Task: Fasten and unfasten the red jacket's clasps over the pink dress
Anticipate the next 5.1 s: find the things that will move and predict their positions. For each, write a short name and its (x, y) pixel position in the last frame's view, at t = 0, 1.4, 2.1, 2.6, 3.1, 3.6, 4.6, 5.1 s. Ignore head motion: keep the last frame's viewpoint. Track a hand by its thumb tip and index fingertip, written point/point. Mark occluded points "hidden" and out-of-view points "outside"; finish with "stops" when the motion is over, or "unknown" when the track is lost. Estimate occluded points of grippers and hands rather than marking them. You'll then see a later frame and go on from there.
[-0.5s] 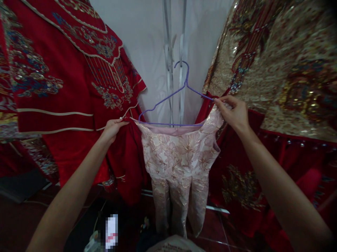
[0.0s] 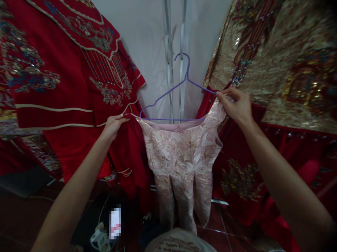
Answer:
pink brocade dress: (180, 165) (182, 164) (182, 158) (182, 181) stops
red jacket with pearl clasps: (130, 157) (139, 140) (146, 125) (170, 113) (175, 114) (178, 114) (185, 114) (190, 105)
purple wire hanger: (184, 94) (186, 94) (185, 93) (185, 76) stops
left hand: (131, 120)/(130, 117) (155, 96)/(152, 94) (157, 99)/(156, 97) (157, 96)/(153, 95) (148, 89)/(145, 89) (135, 93)/(132, 93) (146, 105)/(143, 104) (144, 101)/(142, 97)
right hand: (218, 94)/(218, 96) (227, 89)/(221, 100) (175, 120)/(173, 125) (190, 116)/(190, 110) (195, 116)/(197, 111) (229, 116)/(226, 114) (240, 115)/(246, 103) unknown

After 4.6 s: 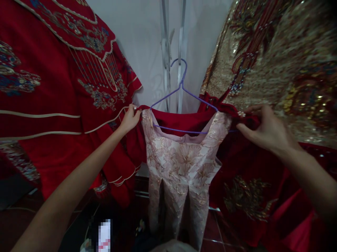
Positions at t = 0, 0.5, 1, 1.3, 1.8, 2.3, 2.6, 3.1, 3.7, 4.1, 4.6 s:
red jacket with pearl clasps: (182, 122) (188, 112) (185, 121) (184, 134) (185, 137) (184, 137) (184, 137) (183, 136) (183, 137) (184, 140) (184, 141)
left hand: (141, 110)/(137, 110) (138, 107)/(136, 102) (148, 119)/(143, 117) (174, 134)/(175, 134) (176, 137)/(178, 133) (174, 139)/(176, 135) (175, 141)/(177, 136) (178, 139)/(178, 138) (183, 139)/(185, 138) (177, 140)/(180, 138) (165, 151)/(163, 145)

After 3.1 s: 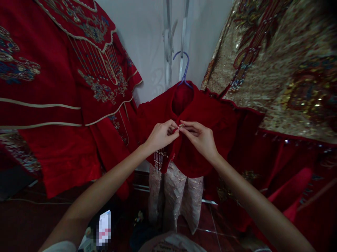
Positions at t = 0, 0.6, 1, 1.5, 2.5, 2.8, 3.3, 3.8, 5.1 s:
left hand: (179, 132)/(178, 131) (184, 132)/(185, 131) (177, 133)/(181, 131) (166, 144)/(164, 138) (161, 139)/(161, 136) (159, 143)/(160, 139) (169, 167)/(166, 152) (170, 162)/(163, 152) (171, 161)/(169, 159)
right hand: (184, 130)/(181, 122) (183, 137)/(186, 118) (195, 151)/(199, 145) (175, 154)/(177, 147) (166, 136)/(168, 129) (172, 145)/(170, 140) (173, 160)/(174, 158) (182, 161)/(184, 160) (175, 160)/(177, 160)

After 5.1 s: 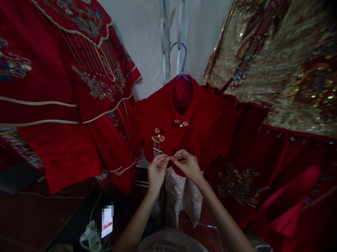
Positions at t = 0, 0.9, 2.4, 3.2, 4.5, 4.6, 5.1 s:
red jacket with pearl clasps: (183, 130) (183, 129) (183, 129) (182, 132) (184, 127) (184, 128) (181, 119)
left hand: (169, 159)/(167, 156) (168, 158)/(167, 156) (167, 161)/(163, 160) (158, 137)/(161, 135) (180, 122)/(178, 122) (177, 120)/(177, 118) (140, 107)/(139, 88)
right hand: (173, 158)/(175, 157) (172, 155)/(171, 153) (170, 162)/(171, 158) (178, 173)/(179, 171) (185, 156)/(186, 158) (185, 143)/(186, 143) (191, 112)/(210, 105)

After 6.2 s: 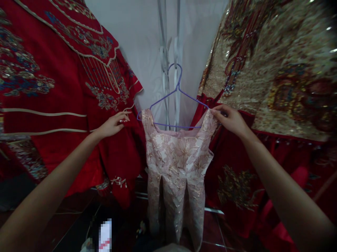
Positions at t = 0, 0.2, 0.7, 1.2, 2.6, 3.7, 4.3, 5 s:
pink brocade dress: (176, 169) (178, 171) (184, 171) (179, 169) (207, 196) (205, 187) (202, 185) (189, 178)
red jacket with pearl clasps: (125, 154) (133, 156) (145, 153) (141, 154) (167, 170) (165, 171) (166, 171) (145, 158)
left hand: (127, 125)/(130, 123) (142, 120)/(147, 119) (150, 116)/(153, 113) (133, 114)/(133, 111) (172, 140)/(180, 139) (173, 140)/(180, 138) (176, 141)/(183, 139) (138, 120)/(140, 115)
right hand: (212, 111)/(212, 111) (211, 111)/(211, 110) (213, 107)/(212, 109) (230, 118)/(230, 120) (251, 126)/(250, 125) (248, 114)/(249, 114) (233, 110)/(233, 111) (216, 104)/(218, 108)

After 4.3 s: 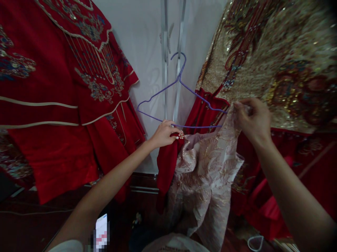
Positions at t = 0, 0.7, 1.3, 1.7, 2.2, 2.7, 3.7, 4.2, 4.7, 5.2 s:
pink brocade dress: (204, 176) (193, 170) (179, 163) (180, 164) (183, 169) (182, 169) (186, 159) (181, 163) stops
red jacket with pearl clasps: (167, 165) (146, 152) (125, 152) (128, 154) (128, 156) (129, 154) (132, 144) (141, 129) (148, 117) (166, 111)
left hand: (177, 135)/(184, 133) (138, 112)/(139, 108) (125, 115)/(127, 110) (124, 118)/(127, 112) (126, 117)/(127, 111) (131, 112)/(132, 108) (132, 102)/(131, 101) (157, 93)/(156, 92) (156, 94)/(157, 93) (158, 96)/(159, 95)
right hand: (236, 104)/(235, 105) (219, 97)/(220, 102) (212, 98)/(215, 104) (213, 98)/(216, 104) (214, 98)/(218, 104) (212, 99)/(217, 105) (211, 96)/(214, 105) (208, 102)/(203, 110) (172, 122)/(171, 127) (180, 117)/(182, 110)

